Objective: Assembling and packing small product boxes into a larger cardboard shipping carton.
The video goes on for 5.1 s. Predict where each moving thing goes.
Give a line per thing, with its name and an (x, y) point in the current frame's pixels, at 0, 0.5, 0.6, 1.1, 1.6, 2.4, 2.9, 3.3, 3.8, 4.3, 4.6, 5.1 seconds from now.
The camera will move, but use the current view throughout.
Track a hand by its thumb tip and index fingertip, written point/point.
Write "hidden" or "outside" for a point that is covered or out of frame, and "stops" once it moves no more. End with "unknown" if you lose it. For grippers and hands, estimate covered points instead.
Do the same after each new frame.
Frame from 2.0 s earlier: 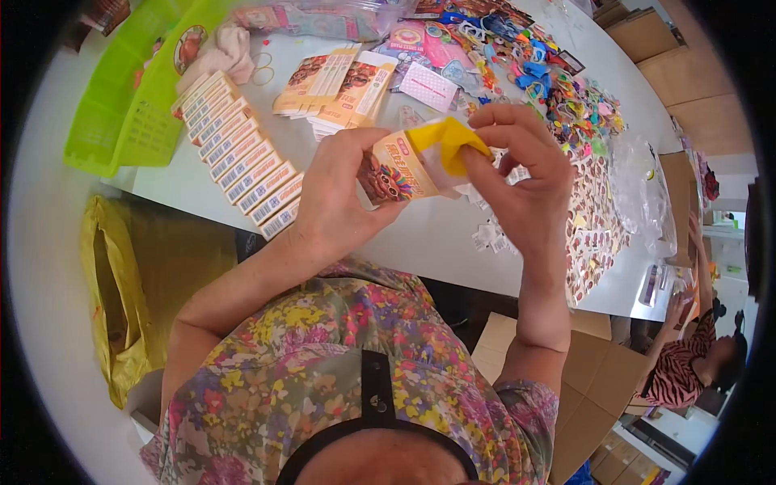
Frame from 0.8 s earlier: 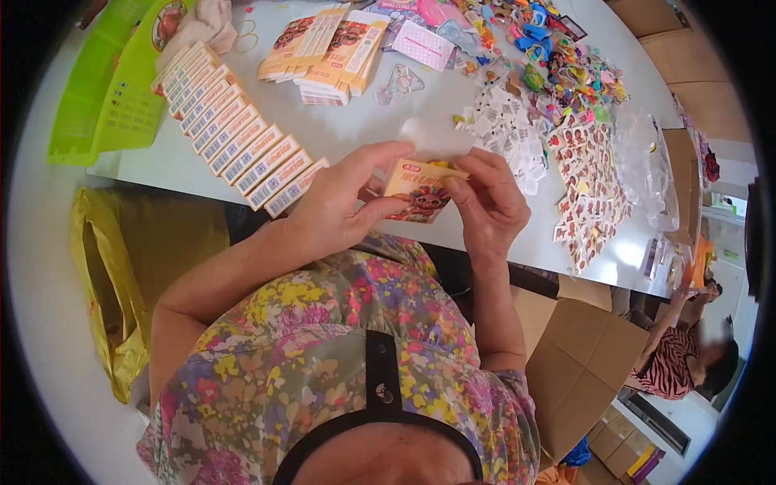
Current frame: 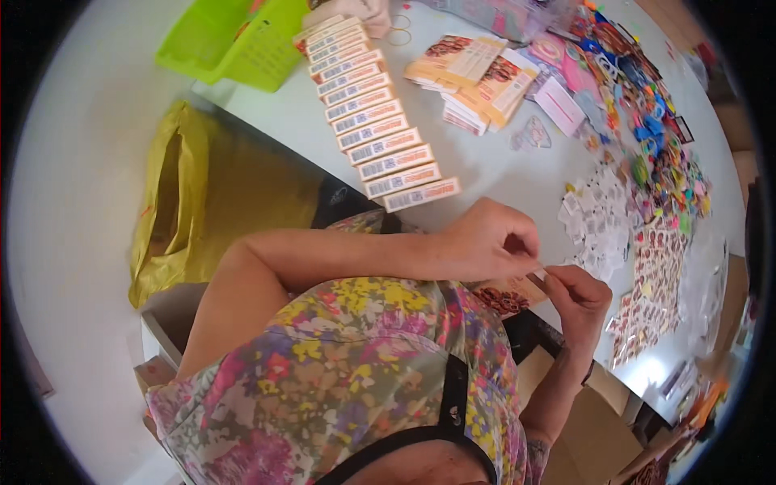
small orange printed product box: (509, 292) (509, 297) (525, 265) (409, 198) (423, 207) (527, 230) (562, 210) (556, 210) (549, 211) (468, 200) (430, 179) (443, 193)
row of small orange barcoded boxes: (370, 115) (370, 115) (370, 115) (370, 115) (372, 120) (437, 146) (442, 139) (440, 138) (435, 142) (395, 129) (377, 110) (389, 121)
left hand: (529, 265)/(526, 255) (501, 295)/(511, 281) (479, 265)/(495, 245) (396, 212)/(384, 154) (339, 41)/(322, 21) (373, 86)/(345, 56) (357, 120)/(320, 78) (387, 106)/(326, 73) (356, 82)/(303, 62) (363, 44)/(329, 30) (341, 46)/(355, 30) (439, 41)/(424, 18)
right hand: (546, 280)/(547, 273) (531, 297)/(542, 275) (548, 277)/(561, 252) (437, 199)/(455, 152) (444, 215)/(478, 178) (518, 216)/(514, 216) (521, 223)/(545, 205) (513, 223)/(539, 202) (515, 218)/(527, 205) (475, 184)/(455, 204) (447, 164)/(425, 183) (464, 185)/(441, 202)

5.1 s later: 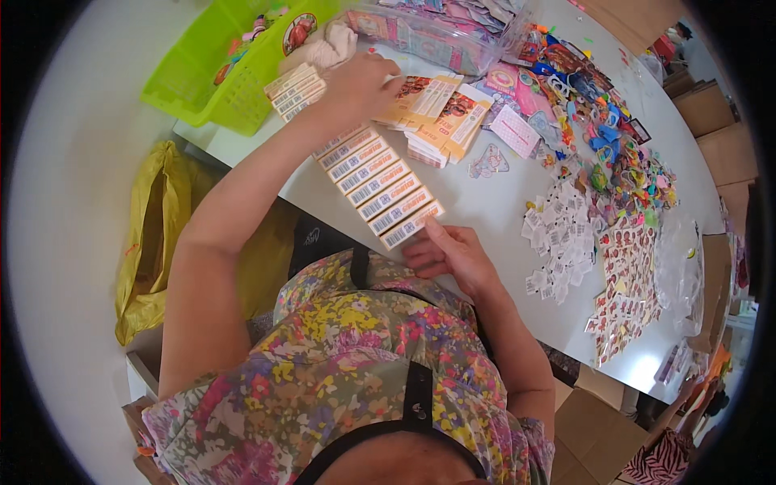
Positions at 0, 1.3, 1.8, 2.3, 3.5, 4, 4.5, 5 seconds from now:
row of small orange barcoded boxes: (360, 164) hidden hidden hidden (346, 148) stops
small orange printed product box: (410, 99) (518, 200) (569, 299) (561, 285) (461, 311) (456, 316) (503, 243) (518, 233)
left hand: (402, 85)/(389, 64) (478, 121)/(488, 113) (539, 237)/(546, 225) (550, 210)/(545, 187) (487, 285)/(486, 275) (475, 295)/(477, 298) (501, 303)/(530, 218) (505, 271)/(541, 202)
right hand: (431, 217)/(412, 235) (553, 194)/(554, 205) (579, 288)/(579, 279) (574, 275)/(570, 283) (502, 302)/(500, 296) (480, 326)/(488, 313) (522, 272)/(530, 259) (558, 263)/(563, 259)

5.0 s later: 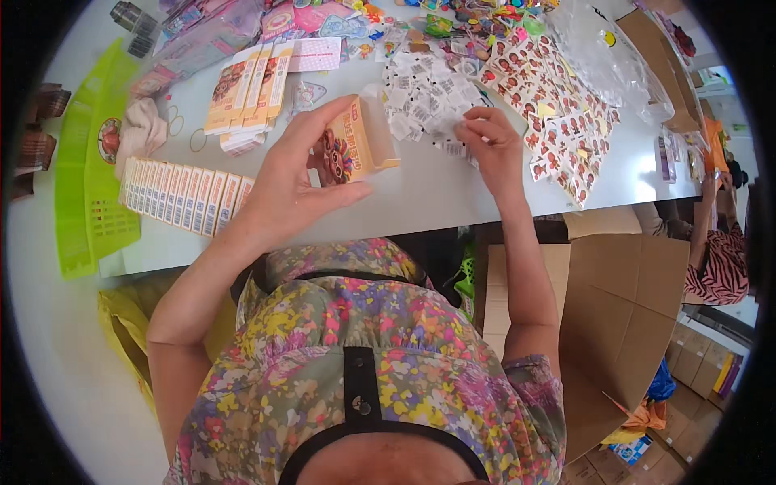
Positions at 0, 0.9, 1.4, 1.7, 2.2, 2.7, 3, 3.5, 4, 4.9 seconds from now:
small orange printed product box: (348, 145) (368, 124) (385, 114) (382, 114) (388, 109) (401, 95) (391, 98) (312, 119) (268, 86) (296, 94)
small white barcode packet: (466, 131) (392, 118) hidden hidden hidden hidden hidden hidden hidden hidden
small yellow-backed sticker sheet: hidden hidden (551, 109) (551, 109) (543, 111) (511, 73) (408, 76) hidden hidden hidden
pink printed card: (315, 55) (315, 55) (315, 55) (315, 55) (315, 55) (315, 55) (315, 55) (314, 54) (344, 10) (307, 75)
left hand: (364, 191)/(349, 98) (371, 152)/(371, 85) (375, 142)/(379, 82) (387, 143)/(389, 84) (401, 147)/(396, 86) (400, 130)/(389, 69) (392, 128)/(377, 66) (326, 158)/(296, 94) (282, 112)/(248, 63) (304, 121)/(279, 63)
right hand: (454, 134)/(456, 127) (418, 110)/(423, 105) (434, 105)/(442, 103) (420, 111)/(418, 93) (546, 117)/(546, 102) (517, 82)/(523, 68) (427, 86)/(425, 77) (333, 66)/(323, 43) (384, 6)/(379, 0) (345, 55)/(338, 52)

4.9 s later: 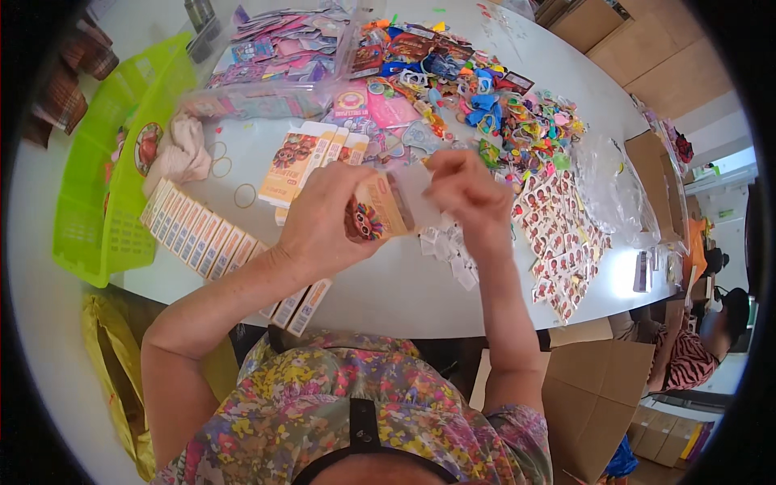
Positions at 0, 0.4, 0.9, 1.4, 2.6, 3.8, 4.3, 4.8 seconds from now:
small orange printed product box: (378, 209) (372, 200) (364, 193) (354, 181) (430, 163) (421, 143) (426, 158) (428, 165)
pink printed card: (399, 200) (393, 190) (386, 181) (379, 170) (460, 162) hidden hidden hidden
trinket with yellow cord: hidden hidden (411, 83) (441, 94) (457, 73) (466, 142) (459, 142) hidden
left hand: (374, 231)/(374, 175) (380, 229)/(363, 170) (371, 224)/(359, 161) (363, 209)/(350, 149) (421, 203)/(439, 134) (432, 180)/(420, 122) (433, 184)/(419, 127) (430, 190)/(412, 123)
right hand: (435, 193)/(429, 186) (424, 111)/(430, 105) (412, 96)/(419, 88) (444, 88)/(441, 91) (481, 65)/(465, 56) (484, 127)/(479, 114) (472, 143)/(464, 121) (454, 181)/(460, 161)

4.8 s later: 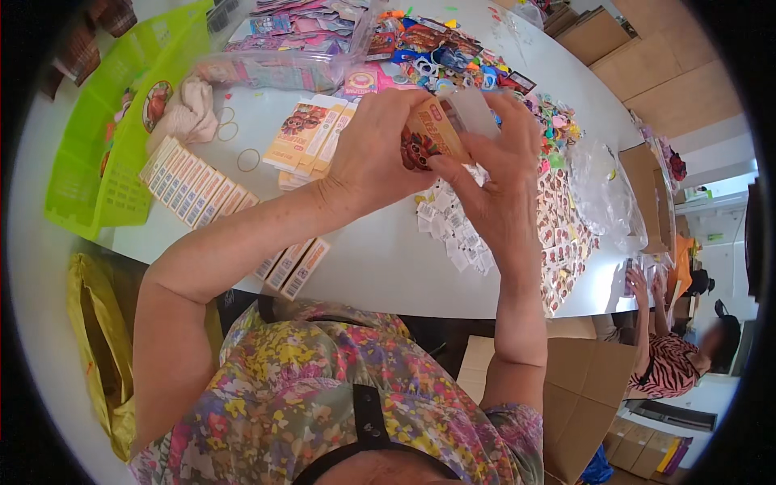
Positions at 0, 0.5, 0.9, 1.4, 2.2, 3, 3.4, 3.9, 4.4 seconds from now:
small orange printed product box: (433, 136) (407, 247) (380, 299) (375, 303) (384, 311) (379, 314) (381, 313) (383, 297) (327, 261)
pink printed card: hidden (420, 229) (389, 280) (383, 283) (395, 295) hidden hidden hidden hidden
left hand: (431, 162)/(421, 96) (390, 272)/(374, 207) (366, 319)/(364, 265) (354, 321)/(361, 270) (364, 329)/(378, 284) (383, 301)/(380, 294) (377, 298)/(375, 292) (360, 318)/(356, 304) (308, 286)/(310, 278)
right hand: (456, 152)/(464, 133) (435, 247)/(454, 217) (406, 296)/(413, 274) (407, 287)/(402, 278) (399, 276)/(396, 273) (407, 298)/(403, 289) (405, 298)/(401, 291) (408, 300)/(402, 277) (346, 269)/(348, 252)

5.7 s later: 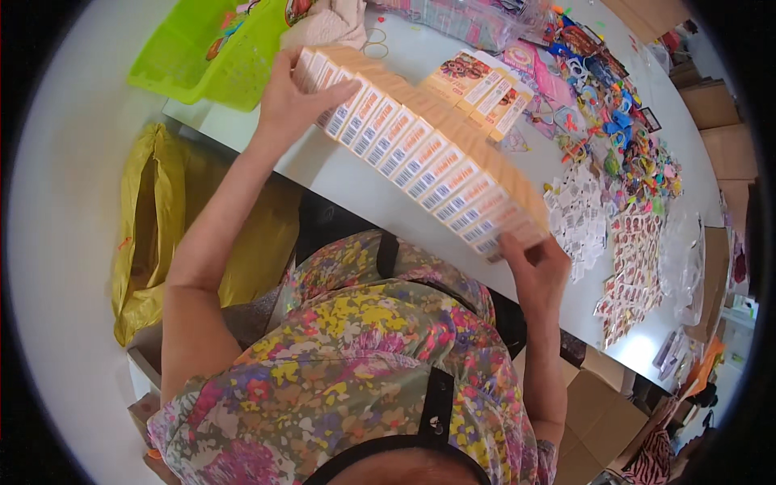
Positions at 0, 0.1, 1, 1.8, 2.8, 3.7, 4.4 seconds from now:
row of small orange barcoded boxes: (418, 152) (433, 145) (438, 179) (593, 433) (530, 431) (490, 421) (485, 419)
left hand: (352, 93)/(306, 59) (347, 108)/(307, 60) (321, 135)/(308, 110) (614, 389)/(626, 354) (526, 403)/(498, 415) (482, 403)/(459, 413) (452, 402)/(456, 394)
right hand: (501, 237)/(509, 227) (520, 246)/(534, 228) (485, 250)/(523, 232) (579, 478)/(579, 474) (558, 438)/(554, 451) (518, 423)/(526, 431) (513, 429)/(516, 431)

